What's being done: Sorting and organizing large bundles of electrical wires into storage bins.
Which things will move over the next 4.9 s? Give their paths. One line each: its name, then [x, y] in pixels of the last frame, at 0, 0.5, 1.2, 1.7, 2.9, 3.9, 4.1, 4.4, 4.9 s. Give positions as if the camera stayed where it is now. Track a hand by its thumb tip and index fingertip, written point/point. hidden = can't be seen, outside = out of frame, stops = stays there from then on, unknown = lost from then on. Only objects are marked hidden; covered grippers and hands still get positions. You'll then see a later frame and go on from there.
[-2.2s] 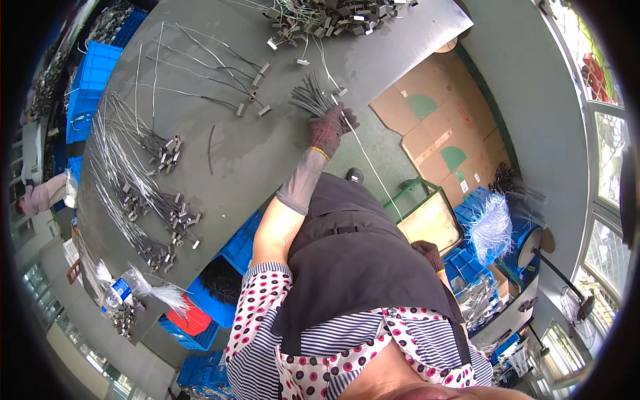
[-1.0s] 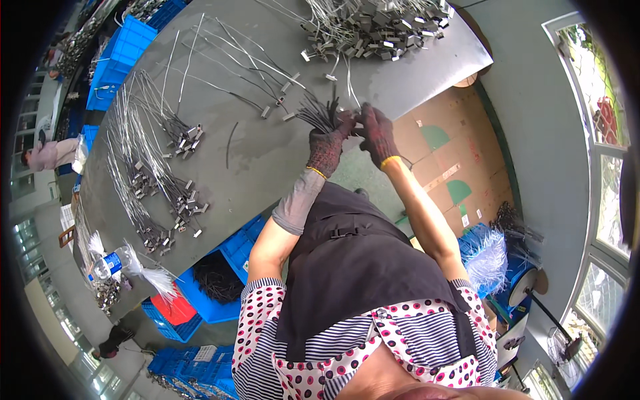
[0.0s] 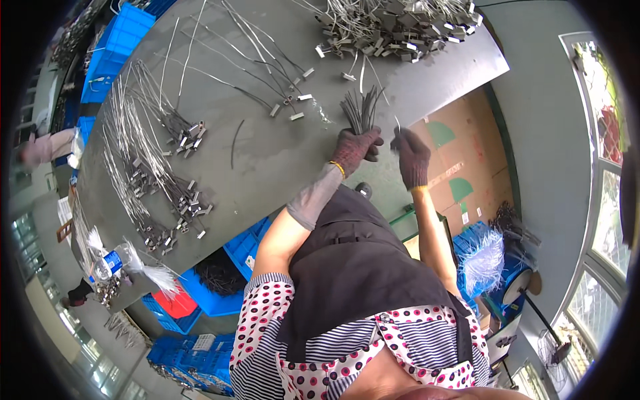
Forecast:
bundle of black sleeves: [360, 112] [354, 106] [359, 121] [322, 112] [234, 183] [277, 167] [278, 180] [297, 153] [361, 106]
bunch of sleeved wires with connectors: [258, 70] [258, 70] [258, 70] [258, 70] [188, 98] [172, 112] stops
white wire with connector: [376, 78] [396, 169] [390, 152] [291, 64] hidden hidden hidden hidden hidden
white wire with connector: hidden hidden hidden hidden hidden hidden [349, 54] [374, 64] [388, 163]
left hand: [379, 129]/[378, 135] [382, 116]/[384, 117] [386, 137]/[389, 136] [352, 119]/[349, 112] [262, 200]/[256, 193] [290, 191]/[296, 197] [289, 204]/[294, 205] [316, 177]/[322, 179] [381, 124]/[385, 123]
right hand: [401, 137]/[398, 131] [418, 264]/[416, 266] [424, 206]/[421, 216] [375, 107]/[360, 118] [217, 113]/[210, 95] [382, 91]/[388, 89] [358, 85]/[359, 82] [386, 128]/[381, 122] [403, 249]/[399, 250]

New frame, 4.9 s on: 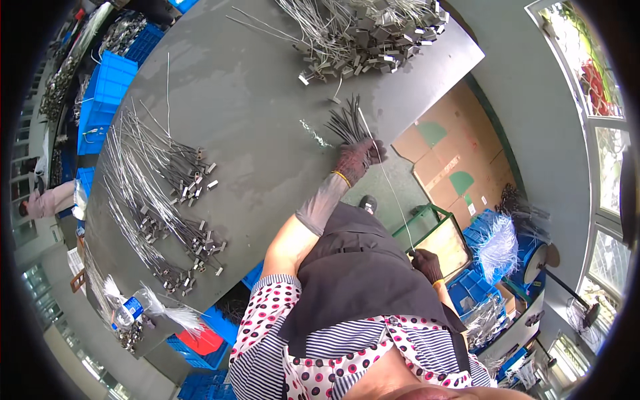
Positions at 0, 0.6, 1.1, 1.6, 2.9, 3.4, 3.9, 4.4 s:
bundle of black sleeves: [350, 125] [287, 120] [254, 118] [289, 105] [321, 115] [331, 134] [320, 119] [287, 119]
white wire with connector: [385, 175] [360, 164] [307, 138] [253, 81] [234, 96] stops
white wire with connector: [341, 78] [341, 78] [341, 78] [340, 80] [390, 174] [370, 160] [284, 97] [246, 90]
left hand: [372, 139]/[375, 137] [313, 118]/[317, 115] [282, 114]/[288, 113] [313, 115]/[313, 121] [350, 115]/[352, 115] [358, 139]/[361, 136] [348, 131]/[352, 136] [299, 133]/[292, 133]
right hand: [415, 252]/[411, 254] [420, 240]/[417, 243] [380, 192]/[375, 197] [331, 91]/[349, 90] [431, 260]/[430, 263] [419, 225]/[420, 223] [344, 105]/[344, 112] [354, 94]/[354, 89]

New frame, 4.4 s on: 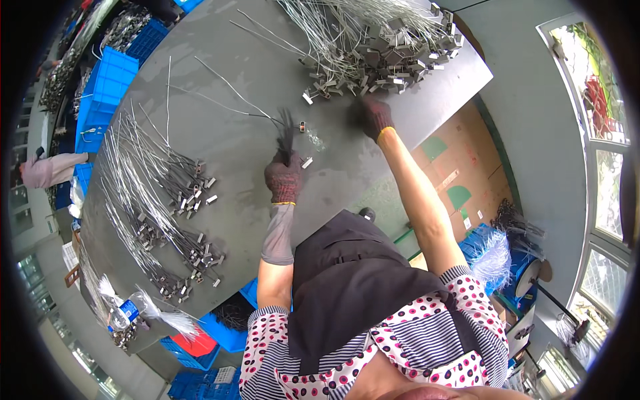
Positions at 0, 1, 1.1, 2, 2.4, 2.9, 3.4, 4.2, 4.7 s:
bundle of black sleeves: [286, 137] [330, 126] [325, 128] [294, 136] [237, 133] [212, 143] [271, 123] [316, 128] [297, 128]
white wire with connector: [350, 80] [383, 188] [385, 191] [333, 140] [318, 162] [281, 140] [314, 133] [283, 94] [264, 108]
left hand: [298, 153]/[291, 152] [352, 133]/[355, 135] [348, 130]/[352, 130] [322, 127]/[326, 129] [259, 124]/[270, 123] [227, 122]/[235, 121] [297, 120]/[308, 128] [337, 138]/[338, 143] [319, 140]/[315, 145]
right hand: [355, 112]/[355, 107] [433, 268]/[431, 271] [431, 270]/[430, 273] [398, 192]/[397, 196] [409, 220]/[410, 223] [389, 185]/[387, 188] [374, 195]/[372, 197] [357, 136]/[351, 138] [323, 112]/[334, 94]

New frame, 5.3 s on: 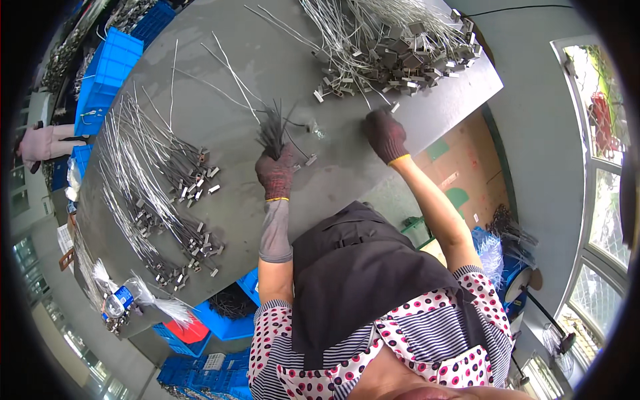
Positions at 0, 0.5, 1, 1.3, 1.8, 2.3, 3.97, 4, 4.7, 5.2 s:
bundle of black sleeves: [273, 132] [342, 121] [334, 114] [304, 107] [357, 142] [331, 136] [312, 115] [309, 116] [296, 131] [311, 114]
white wire with connector: [358, 85] [371, 99] [390, 181] [382, 174] [350, 128] [300, 90] [279, 94] [279, 94] [279, 94] hidden
white wire with connector: [366, 82] [366, 82] [366, 82] [366, 82] [366, 82] [366, 82] [377, 184] [376, 183] [336, 148] [286, 70]
left hand: [290, 144]/[283, 141] [364, 136]/[366, 139] [362, 118]/[366, 118] [334, 109]/[338, 105] [378, 157]/[380, 157] [355, 146]/[353, 142] [339, 120]/[340, 122] [340, 122]/[341, 124] [326, 135]/[329, 136] [339, 120]/[339, 120]
right hand: [365, 124]/[371, 119] [395, 158]/[391, 155] [417, 261]/[414, 262] [424, 256]/[420, 259] [402, 199]/[400, 206] [371, 142]/[362, 144] [420, 248]/[418, 254] [419, 244]/[418, 251] [396, 201]/[393, 202] [345, 109]/[332, 118]

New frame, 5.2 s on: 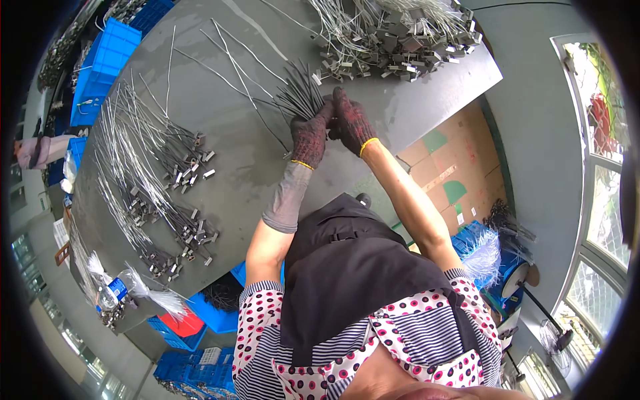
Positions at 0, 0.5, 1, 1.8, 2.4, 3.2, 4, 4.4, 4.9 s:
bundle of black sleeves: [303, 96] [302, 99] [269, 114] [345, 110] [300, 98] [256, 98] [324, 105] [286, 109] [297, 115]
white wire with connector: [277, 52] [269, 79] [269, 79] [269, 79] hidden hidden hidden hidden hidden
white wire with connector: hidden hidden [350, 66] [383, 171] [382, 164] [369, 141] [285, 84] [267, 87] [267, 87]
white wire with connector: hidden hidden hidden hidden hidden hidden hidden [350, 47] [337, 67]
left hand: [332, 101]/[332, 102] [330, 115]/[325, 123] [300, 115]/[302, 120] [370, 121]/[371, 124] [333, 96]/[335, 96] [291, 92]/[295, 97] [355, 111]/[355, 113] [309, 120]/[310, 128] [324, 127]/[324, 128]
right hand: [338, 90]/[324, 101] [331, 85]/[344, 84] [352, 85]/[363, 85] [417, 248]/[413, 253] [426, 247]/[425, 253] [424, 205]/[425, 212] [357, 91]/[355, 93] [349, 71]/[353, 59] [369, 112]/[374, 109]

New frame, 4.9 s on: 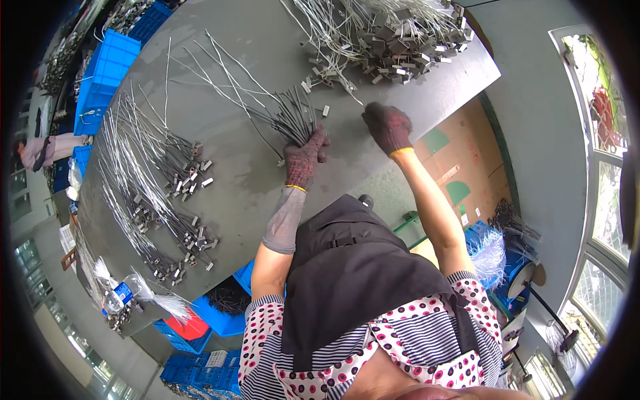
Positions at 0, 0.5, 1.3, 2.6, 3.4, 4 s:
bundle of black sleeves: [295, 118] [336, 113] [271, 108] [274, 106] [265, 99] [302, 105]
white wire with connector: [335, 70] [374, 149] [375, 160] [310, 117] [255, 83] [268, 91]
left hand: [322, 130]/[322, 131] [362, 121]/[366, 120] [302, 100]/[310, 101] [308, 109]/[321, 113] [299, 97]/[302, 94] [324, 118]/[321, 129]
right hand: [368, 114]/[373, 111] [416, 236]/[412, 241] [428, 225]/[424, 233] [366, 156]/[359, 163] [322, 88]/[315, 109] [325, 94]/[333, 97]

